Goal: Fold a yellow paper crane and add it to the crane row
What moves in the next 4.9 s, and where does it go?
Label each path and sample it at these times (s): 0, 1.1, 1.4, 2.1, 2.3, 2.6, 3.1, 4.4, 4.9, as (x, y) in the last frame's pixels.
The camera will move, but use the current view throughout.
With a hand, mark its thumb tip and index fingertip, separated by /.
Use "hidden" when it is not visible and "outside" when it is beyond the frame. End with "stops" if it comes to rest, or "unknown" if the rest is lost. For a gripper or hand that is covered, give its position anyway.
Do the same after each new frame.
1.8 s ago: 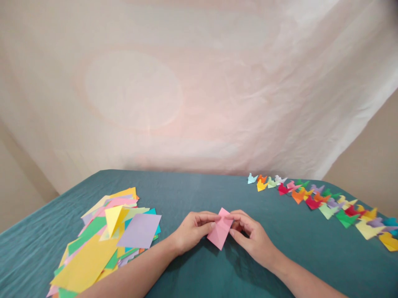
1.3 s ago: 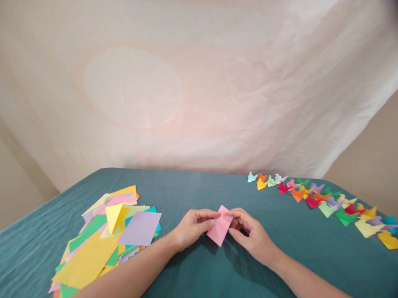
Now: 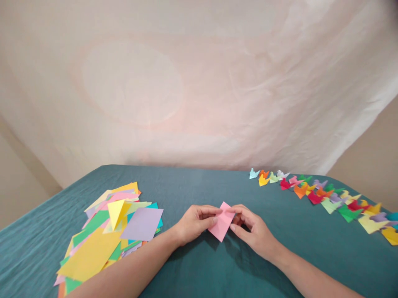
pink origami paper: (221, 222) (223, 228) (224, 229) (225, 224) (225, 225) (225, 225) (227, 225) (219, 222) (220, 222)
left hand: (221, 222)/(226, 215) (224, 229)/(225, 221) (224, 230)/(225, 222) (222, 225)/(222, 220) (223, 226)/(223, 220) (224, 227)/(223, 221) (223, 223)/(223, 224) (220, 214)/(218, 218) (219, 215)/(218, 218)
right hand: (233, 226)/(228, 215) (234, 222)/(228, 223) (234, 222)/(228, 225) (235, 221)/(228, 217) (235, 221)/(228, 217) (235, 221)/(228, 218) (235, 224)/(229, 226) (234, 225)/(233, 229) (231, 225)/(234, 227)

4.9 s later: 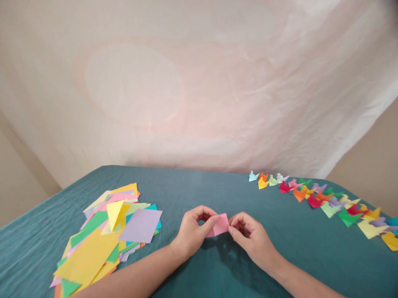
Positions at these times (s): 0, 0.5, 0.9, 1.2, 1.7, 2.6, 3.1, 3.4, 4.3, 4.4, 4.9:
pink origami paper: (219, 225) (222, 229) (223, 226) (224, 226) (225, 228) (225, 230) (223, 227) (222, 225) (222, 228) (221, 227) (225, 217)
left hand: (218, 218)/(217, 220) (220, 222)/(219, 221) (221, 222)/(221, 227) (220, 223)/(220, 229) (222, 225)/(223, 226) (222, 227)/(222, 233) (221, 222)/(219, 229) (219, 221)/(217, 227) (220, 221)/(216, 226) (219, 221)/(216, 226) (215, 214)/(220, 210)
right hand: (230, 227)/(233, 230) (229, 225)/(229, 234) (231, 224)/(230, 234) (231, 226)/(230, 232) (233, 225)/(231, 229) (234, 227)/(232, 233) (227, 229)/(231, 239) (227, 227)/(232, 239) (229, 223)/(229, 231) (228, 223)/(231, 233) (235, 216)/(238, 226)

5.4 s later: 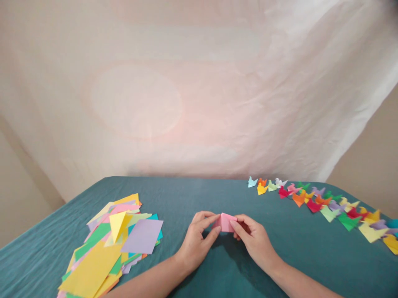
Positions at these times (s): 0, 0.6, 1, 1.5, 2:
pink origami paper: (226, 223) (227, 224) (229, 223) (231, 228) (232, 230)
left hand: (219, 228)/(223, 217) (226, 239)/(231, 223) (229, 233)/(233, 225) (227, 228)/(229, 229) (228, 230)/(229, 231)
right hand: (233, 222)/(231, 226) (233, 225)/(231, 230) (233, 226)/(231, 230) (234, 231)/(230, 234) (234, 232)/(230, 237)

